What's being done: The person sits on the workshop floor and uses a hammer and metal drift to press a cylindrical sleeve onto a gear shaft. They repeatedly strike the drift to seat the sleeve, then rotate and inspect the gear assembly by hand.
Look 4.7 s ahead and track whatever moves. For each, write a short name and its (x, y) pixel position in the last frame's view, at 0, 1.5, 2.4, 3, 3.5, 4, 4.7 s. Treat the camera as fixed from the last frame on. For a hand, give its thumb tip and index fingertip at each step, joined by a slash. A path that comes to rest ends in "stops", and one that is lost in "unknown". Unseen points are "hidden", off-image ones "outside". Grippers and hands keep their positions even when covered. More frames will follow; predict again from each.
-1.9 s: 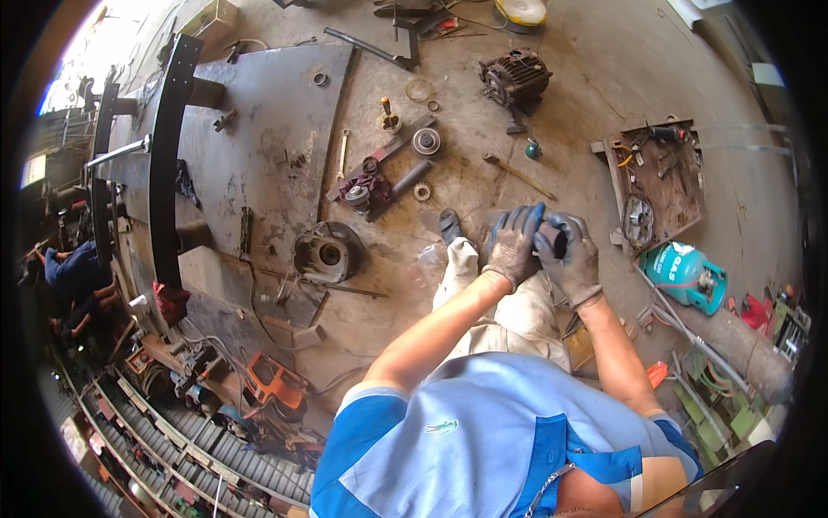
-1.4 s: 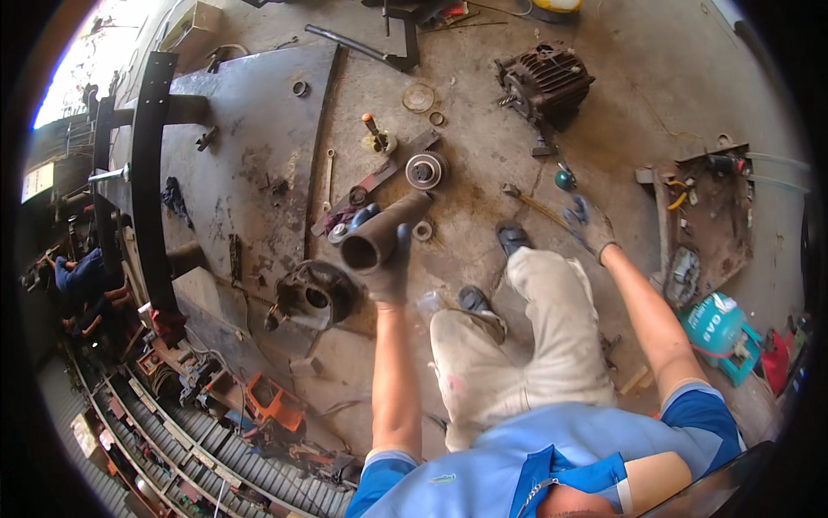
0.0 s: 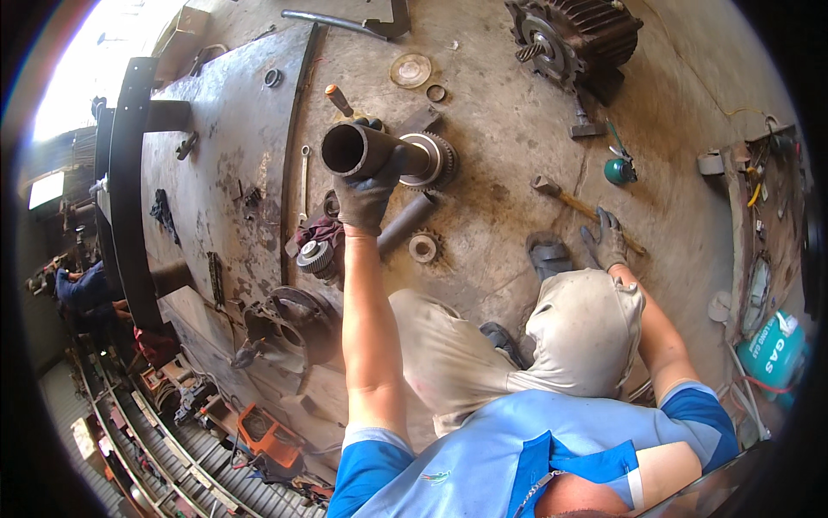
large steel pipe sleeve: (373, 154) (389, 142) stops
small steel sprocket: (423, 247) (423, 247) (423, 247) (420, 233) (416, 229) (325, 215) (299, 221)
wooden-handled hammer: (580, 207) (580, 207) (580, 207) (573, 190) (566, 191) stops
left hand: (405, 152)/(370, 125) (433, 186)/(393, 154) (406, 187)/(397, 185) (447, 237)/(423, 224) (435, 223)/(423, 217) (362, 215)/(330, 195) (281, 223)/(301, 184)
right hand: (584, 229)/(601, 207) (581, 229)/(601, 197) (580, 219)/(593, 188) (580, 198)/(588, 187) (570, 200)/(582, 186) stops

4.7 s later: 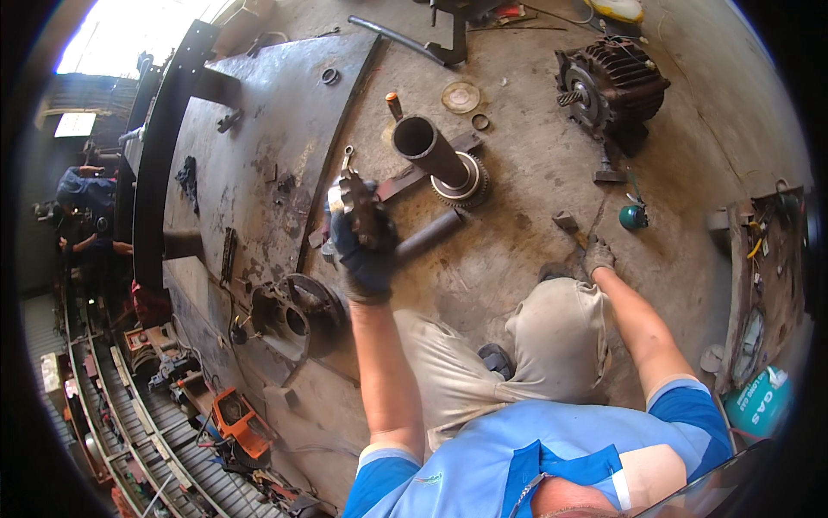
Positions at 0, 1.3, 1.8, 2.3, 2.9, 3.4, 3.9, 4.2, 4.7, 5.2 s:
small steel sprocket: (354, 207) (406, 135) (405, 137) (405, 137) (405, 137) (405, 137) hidden hidden hidden hidden
wooden-handled hammer: (578, 238) (580, 241) (575, 234) (575, 234) (575, 234) (575, 234) (575, 234) (575, 234) (590, 243) (664, 120)
T-shaped metal drift block: (608, 171) (608, 171) (608, 171) (608, 171) (599, 185) (396, 83) (416, 115) (420, 111) (410, 114) (408, 113)
left hand: (328, 209)/(351, 180) (422, 148)/(379, 102) (400, 174)/(334, 119) (380, 213)/(311, 165) (446, 216)/(346, 178) (444, 173)/(327, 117) (442, 137)/(381, 82) (435, 131)/(388, 81) (421, 130)/(370, 99) (426, 129)/(380, 104)
right hand: (586, 252)/(593, 238) (577, 255)/(586, 242) (571, 213)/(581, 202) (590, 182)/(596, 178) (585, 198)/(584, 183) (417, 140)/(395, 115) (454, 114)/(424, 44) (579, 237)/(590, 220) (589, 254)/(594, 241) (611, 145)/(608, 112)

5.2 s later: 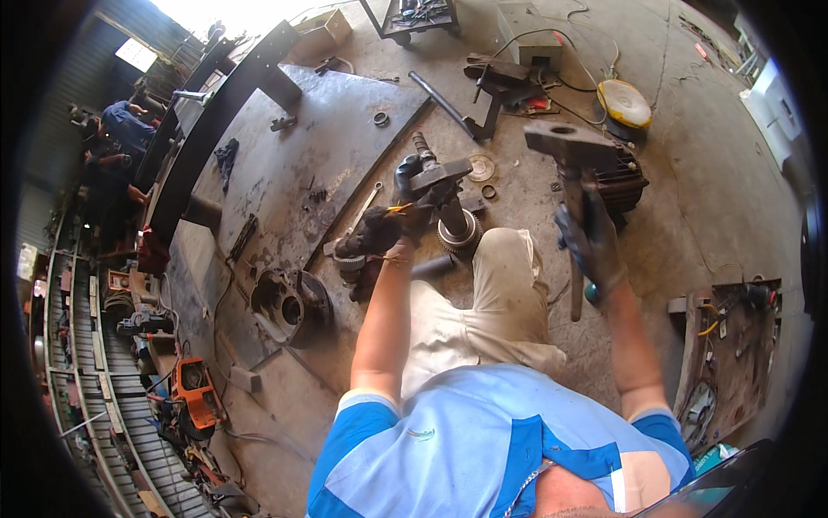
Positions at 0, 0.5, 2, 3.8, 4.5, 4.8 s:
wooden-handled hammer: (572, 194) (455, 221) (471, 194) (428, 203) (454, 151) (433, 193)
left hand: (446, 184)/(420, 158) (451, 178)/(434, 167) (454, 180)/(436, 167) (456, 187)/(439, 171) (460, 186)/(444, 167) (459, 181)/(437, 166)
right hand: (562, 216)/(567, 195) (442, 187)/(451, 169) (465, 161)/(472, 154) (484, 154)/(487, 143) (448, 115)/(459, 121) (460, 193)/(468, 184)

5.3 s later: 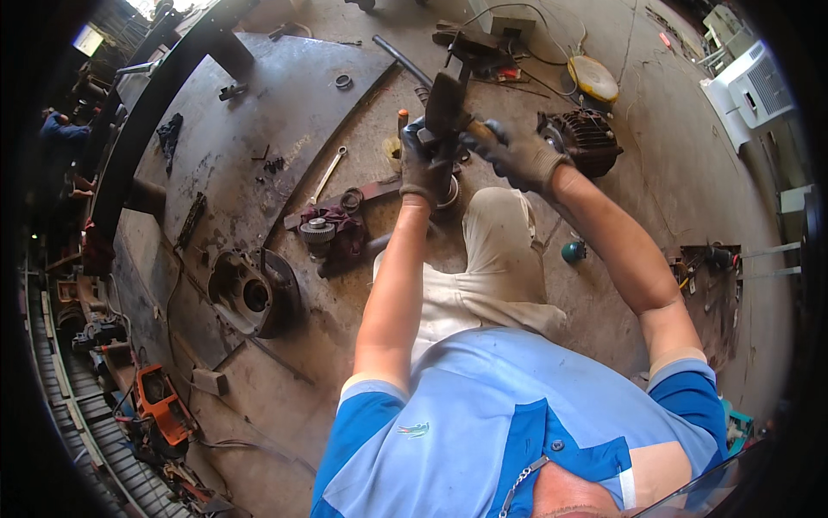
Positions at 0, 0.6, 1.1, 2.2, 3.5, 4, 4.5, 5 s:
wooden-handled hammer: (489, 139) (491, 145) (494, 143) (563, 173) hidden hidden hidden (544, 274)
T-shaped metal drift block: (433, 129) (438, 135) (438, 130) (434, 118) (353, 331) (350, 320) (338, 297) (406, 151)
left hand: (455, 135)/(432, 122) (459, 133)/(438, 120) (456, 135)/(433, 121) (431, 128)/(414, 121) (354, 332)/(344, 334) (350, 323)/(341, 326) (341, 301)/(331, 303) (411, 171)/(386, 156)
right hand: (470, 133)/(485, 148) (470, 133)/(479, 130) (469, 131)/(482, 145) (551, 147)/(542, 160) (453, 182)/(456, 147) (452, 183)/(449, 151) (443, 185)/(443, 148) (518, 230)/(533, 217)

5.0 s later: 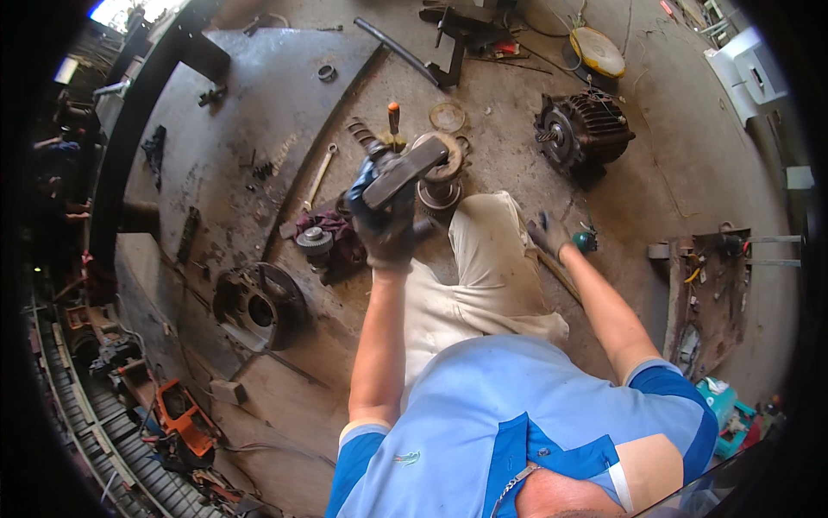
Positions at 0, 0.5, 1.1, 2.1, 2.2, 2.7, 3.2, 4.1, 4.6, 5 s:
wooden-handled hammer: (554, 268) (531, 255) (591, 189) (514, 158) (491, 161) (490, 160) (497, 154) (493, 171) (492, 165) (582, 137)
T-shaped metal drift block: (399, 168) (417, 149) (418, 147) (437, 140) (435, 145) (423, 149) (428, 145) (422, 151) (423, 147) (427, 143)
left hand: (406, 191)/(377, 177) (426, 166)/(389, 141) (436, 159)/(409, 144) (455, 150)/(423, 134) (456, 146)/(427, 131) (447, 150)/(426, 145) (450, 149)/(429, 141) (444, 153)/(410, 144) (445, 150)/(414, 146) (443, 152)/(408, 149)
right hand: (525, 224)/(540, 207) (529, 262)/(535, 252) (570, 185)/(571, 173) (490, 118)/(489, 95) (471, 146)/(476, 142) (461, 150)/(477, 154) (472, 149)/(472, 146) (467, 157)/(473, 168) (481, 141)/(472, 137) (550, 88)/(513, 79)

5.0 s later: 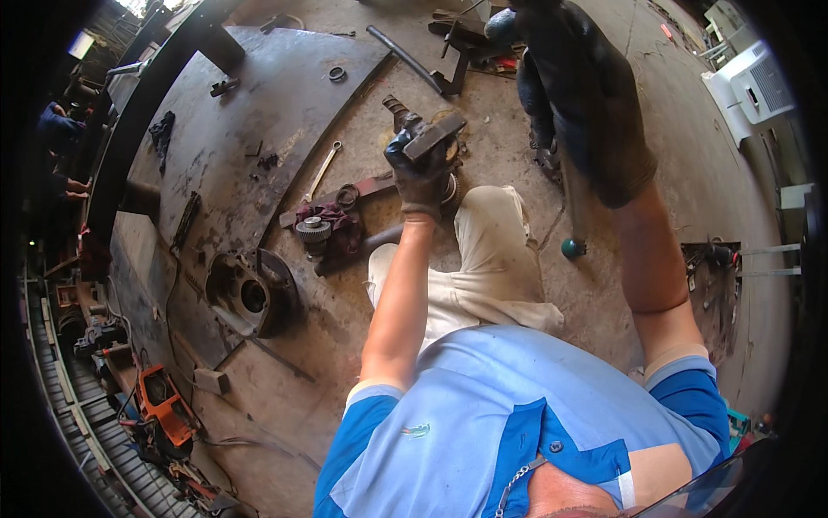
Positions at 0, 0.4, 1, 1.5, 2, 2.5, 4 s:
wooden-handled hammer: (563, 110) (536, 136) (550, 121) (503, 133) (495, 137) (496, 130) (540, 247)
left hand: (444, 143)/(412, 138) (438, 141)/(412, 136) (448, 135)/(436, 132) (443, 138)/(415, 130) (436, 135)/(412, 129) (435, 128)/(414, 122) (447, 131)/(422, 125)
right hand: (534, 68)/(506, 66) (500, 90)/(480, 105) (500, 69)/(481, 83) (470, 122)/(473, 128) (463, 128)/(473, 138) (461, 110)/(473, 128) (533, 249)/(545, 245)

